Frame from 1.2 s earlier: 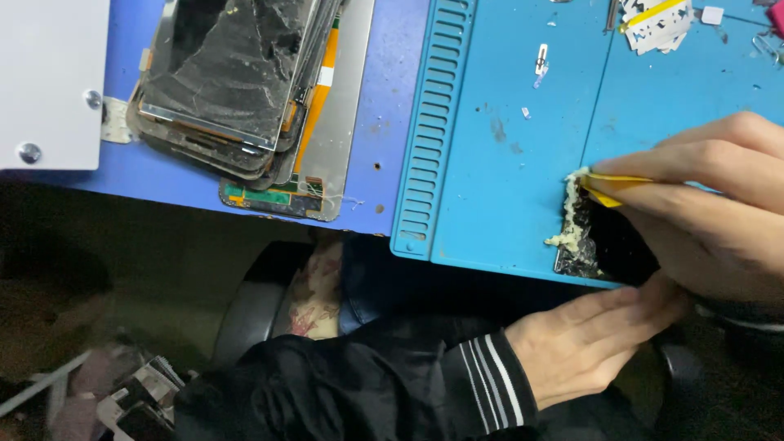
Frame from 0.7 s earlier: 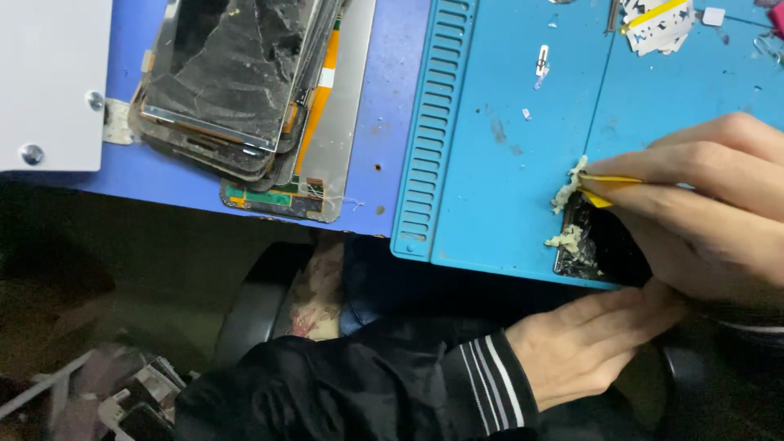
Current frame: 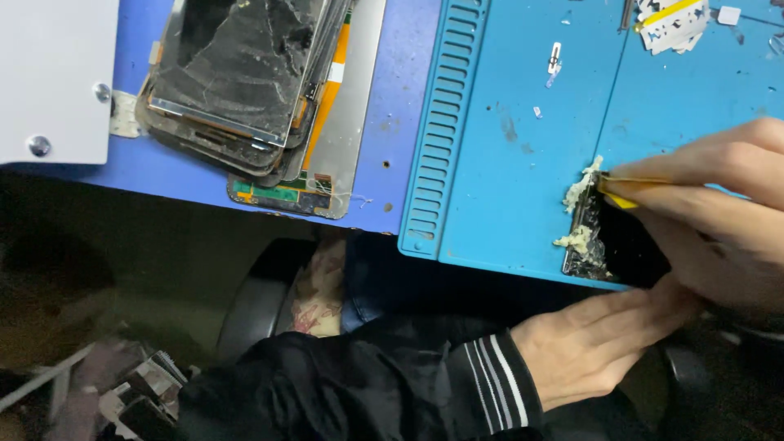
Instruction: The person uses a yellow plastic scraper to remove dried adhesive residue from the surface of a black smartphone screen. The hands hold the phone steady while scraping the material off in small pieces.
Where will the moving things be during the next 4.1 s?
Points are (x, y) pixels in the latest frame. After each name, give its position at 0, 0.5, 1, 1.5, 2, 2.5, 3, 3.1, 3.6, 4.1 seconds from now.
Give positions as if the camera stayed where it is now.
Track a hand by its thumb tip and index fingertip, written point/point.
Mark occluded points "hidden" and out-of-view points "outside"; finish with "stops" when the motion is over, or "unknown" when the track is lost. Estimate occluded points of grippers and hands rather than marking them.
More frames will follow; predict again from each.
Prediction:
yellow plastic scraper: (625, 191) (630, 186) (633, 186) (623, 190) (623, 191) (621, 198) (622, 188) (613, 181) (607, 183) (645, 192)
right hand: (618, 190)/(609, 190) (620, 182)/(609, 185) (624, 185)/(616, 186) (621, 189)/(612, 186) (619, 194)/(610, 187) (617, 199)/(612, 195) (616, 190)/(613, 188) (615, 186)/(610, 190) (607, 193)/(602, 189) (648, 198)/(638, 192)

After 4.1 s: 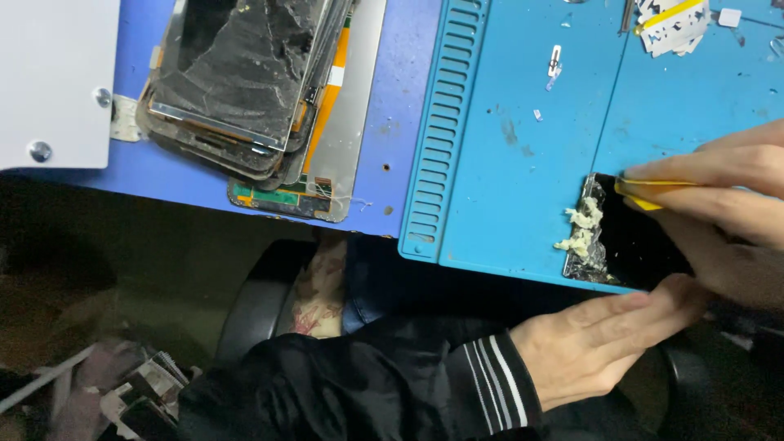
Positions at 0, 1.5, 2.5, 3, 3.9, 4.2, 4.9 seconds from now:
yellow plastic scraper: (644, 192) (604, 182) (653, 194) (629, 181) (621, 197) (611, 213) (667, 240)
right hand: (647, 199)/(637, 193) (606, 185)/(602, 181) (656, 203)/(640, 192) (629, 193)/(619, 183) (644, 212)/(621, 203) (631, 247)/(606, 217) (685, 299)/(718, 215)

